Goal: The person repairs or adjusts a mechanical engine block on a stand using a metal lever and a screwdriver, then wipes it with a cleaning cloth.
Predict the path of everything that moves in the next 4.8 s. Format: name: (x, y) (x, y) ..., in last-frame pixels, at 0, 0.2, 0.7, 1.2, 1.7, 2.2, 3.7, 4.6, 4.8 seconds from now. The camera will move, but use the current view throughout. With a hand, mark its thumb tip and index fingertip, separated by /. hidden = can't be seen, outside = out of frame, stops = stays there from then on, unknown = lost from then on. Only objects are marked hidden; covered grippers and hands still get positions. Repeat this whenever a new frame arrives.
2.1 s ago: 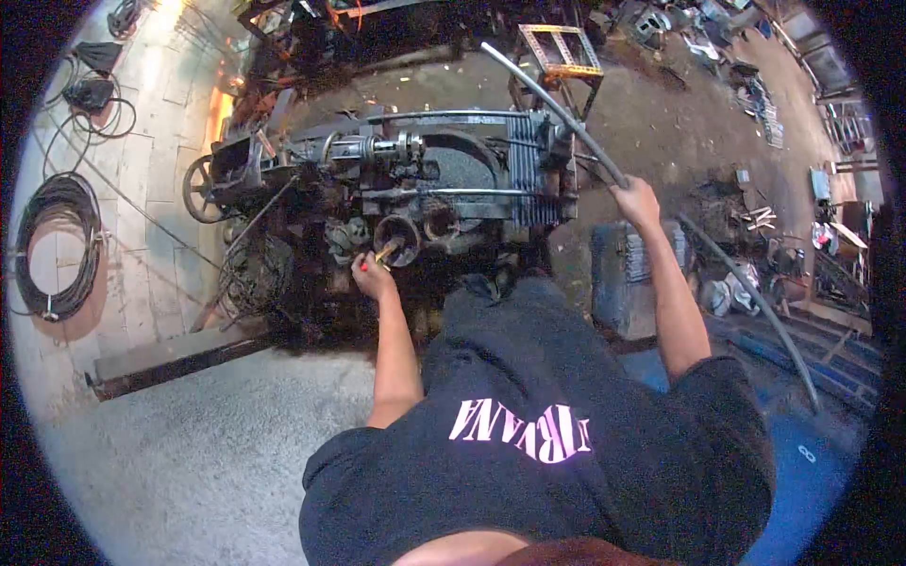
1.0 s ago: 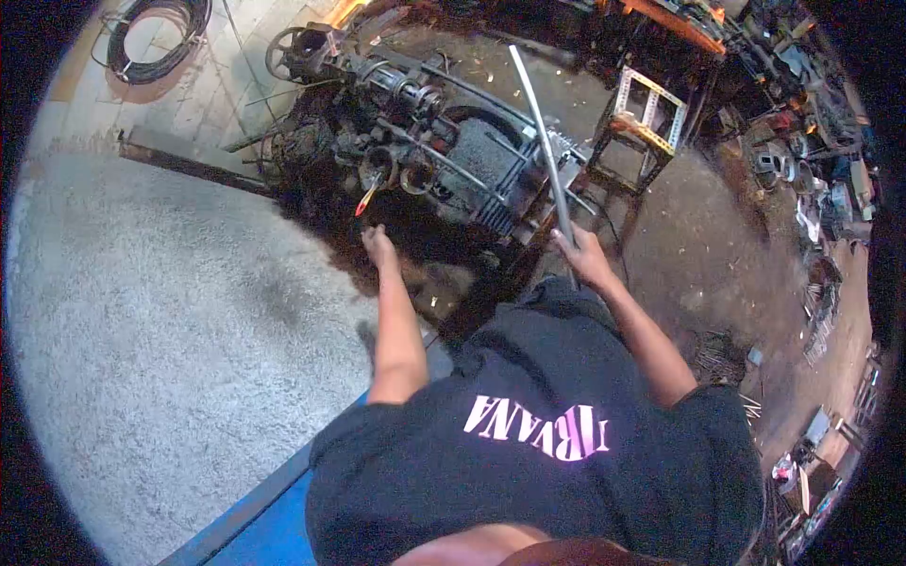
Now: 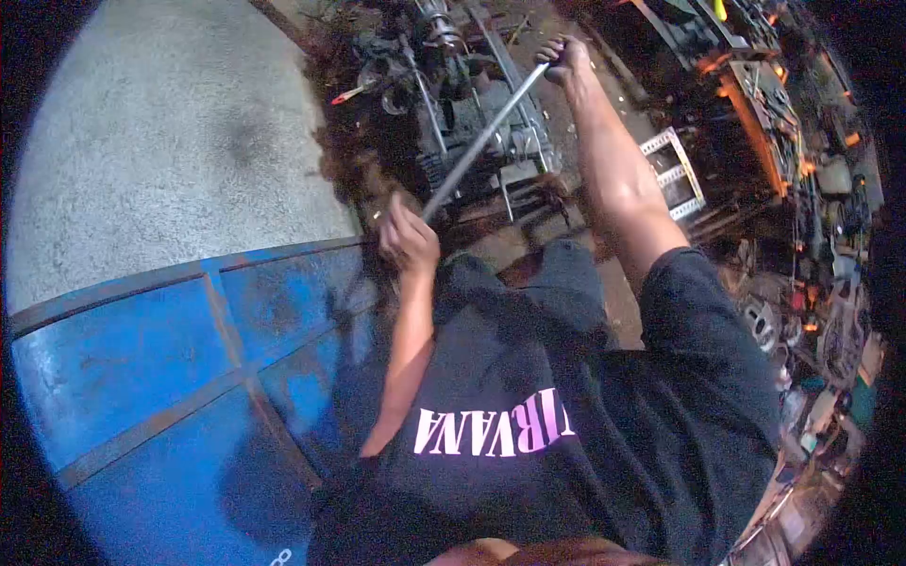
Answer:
long steel handle bar: (484, 136) (479, 133) (477, 130) (466, 129) stops
left hand: (404, 202)/(394, 187) (370, 147)/(370, 142) (354, 158)/(351, 137) (277, 167)/(279, 156) (284, 52)/(291, 48) outside outside stops
right hand: (561, 34)/(563, 41) (611, 93)/(609, 102) (621, 77)/(622, 86) (365, 129)/(363, 105) outside outside outside outside outside

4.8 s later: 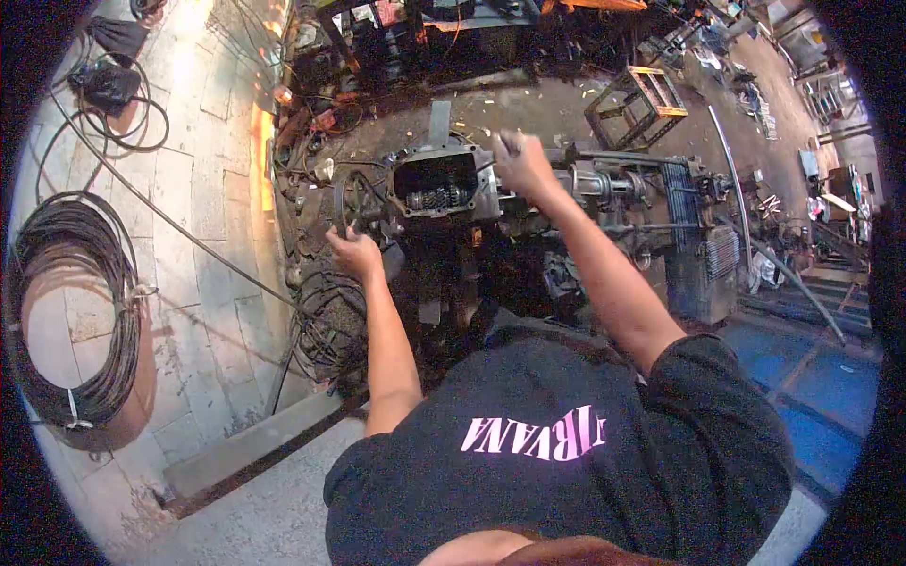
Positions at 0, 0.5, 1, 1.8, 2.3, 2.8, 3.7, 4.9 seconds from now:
dark grey cleaning cloth: (561, 275) (561, 275) (561, 275) (574, 268) (584, 263) (740, 261) (725, 192) (690, 163)
thin dark gear lever: (493, 161) (523, 165) (623, 204) (591, 255) stops
spoked metal pulley wheel: (362, 202) (361, 209) (367, 220) stops
left hand: (346, 226)/(334, 226) (351, 236)/(335, 234) (519, 289)/(515, 279) (581, 292)/(585, 291) (578, 301)/(571, 291) (737, 233)/(739, 229) (702, 269)/(694, 263) (658, 277)/(655, 280)
right hand: (497, 129)/(502, 141) (543, 131)/(536, 145) (667, 185)/(655, 196) (611, 277)/(610, 259) (594, 263)/(587, 253) (756, 285)/(762, 253) (737, 189)/(727, 186) (689, 162)/(686, 164)

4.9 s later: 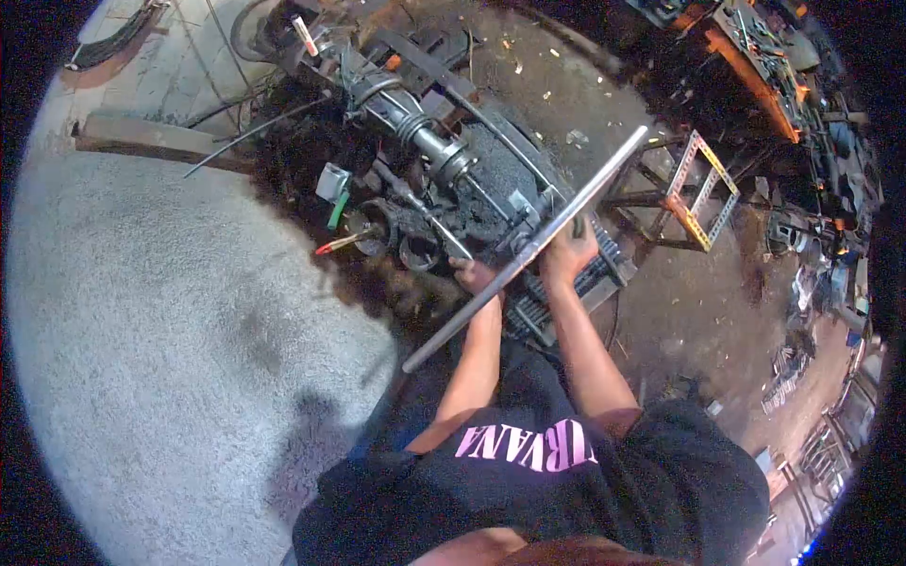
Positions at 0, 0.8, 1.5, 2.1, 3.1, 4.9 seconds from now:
long steel handle bar: (529, 252) (529, 252) (529, 252) (529, 252) (529, 252) (524, 274)
dark grey cleaning cloth: (575, 226) (579, 227) (559, 250) (560, 184) (546, 177) (612, 145)
left hand: (423, 290)/(433, 296) (452, 256)/(468, 259) (462, 249)/(446, 249) (454, 254)/(463, 264) (460, 265)/(444, 267) (451, 247)/(449, 263)
right hand: (564, 215)/(564, 218) (570, 213)/(564, 217) (602, 208)/(588, 207) (553, 177)/(565, 167) (538, 172)/(548, 166) (633, 106)/(621, 108)

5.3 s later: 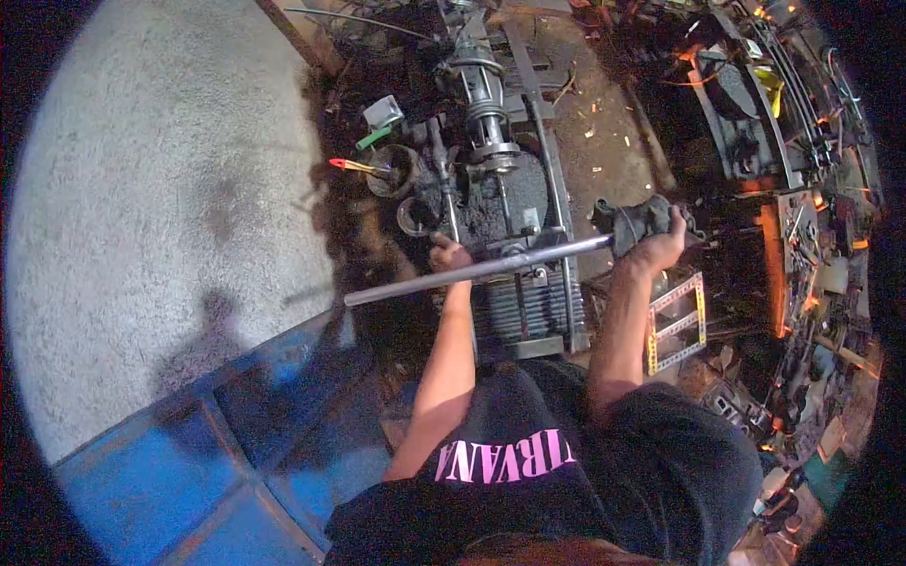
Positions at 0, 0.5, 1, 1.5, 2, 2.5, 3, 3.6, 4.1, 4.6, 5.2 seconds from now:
long steel handle bar: (512, 262) (517, 254) (515, 255) (516, 256) (513, 249) (505, 246) (496, 240) (462, 263) (490, 268) (485, 250) (507, 235)
brush with red-tipped handle: (355, 166) (355, 166) (355, 166) (355, 166) (355, 166) (355, 166) (355, 166) (355, 166) (360, 170) (375, 169) (359, 168)
dark grey cleaning cloth: (640, 225) (640, 217) (643, 210) (640, 209) (634, 197) (635, 210) (637, 198) (607, 219) (623, 216) (418, 307) (403, 286)
left hand: (435, 234)/(447, 251) (440, 234)/(445, 248) (439, 227)/(453, 248) (440, 227)/(450, 250) (346, 299)/(359, 271) (346, 268)/(347, 257) (342, 269)/(355, 255) (356, 284)/(367, 265) (333, 170)/(339, 164) (369, 152)/(381, 136) (364, 153)/(377, 143)
right hand: (676, 212)/(663, 202) (679, 206)/(667, 195) (676, 199)/(664, 189) (666, 195)/(661, 187) (658, 178)/(664, 176) (669, 189)/(656, 185) (669, 174)/(661, 169) (628, 191)/(663, 204) (639, 200)/(663, 227) (427, 295)/(440, 309) (393, 273)/(410, 308)

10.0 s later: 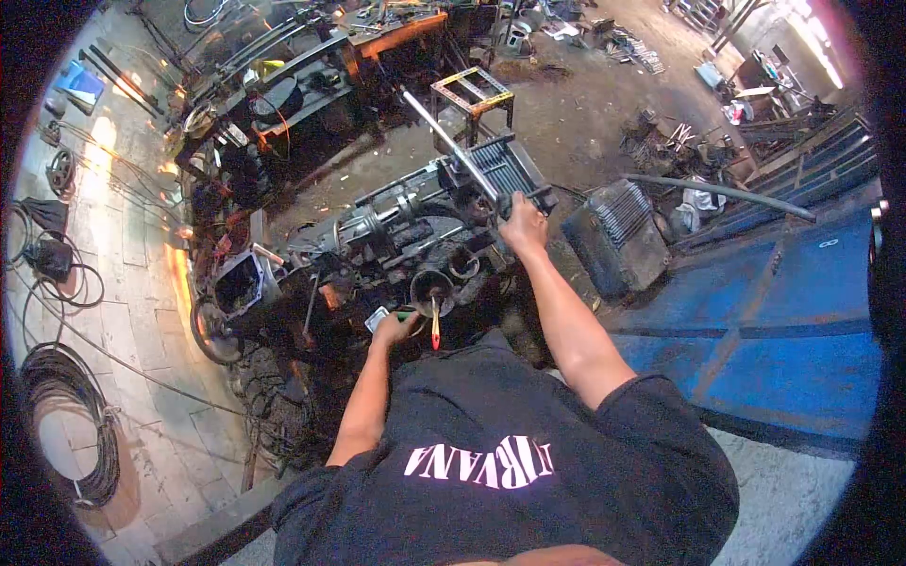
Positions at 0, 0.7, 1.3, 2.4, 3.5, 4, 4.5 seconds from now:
left hand: (418, 313)/(404, 324) (420, 313)/(407, 322) (418, 315)/(411, 321) (421, 317)/(400, 311) (421, 320)/(402, 314) (431, 331)/(396, 340) (430, 331)/(407, 348)

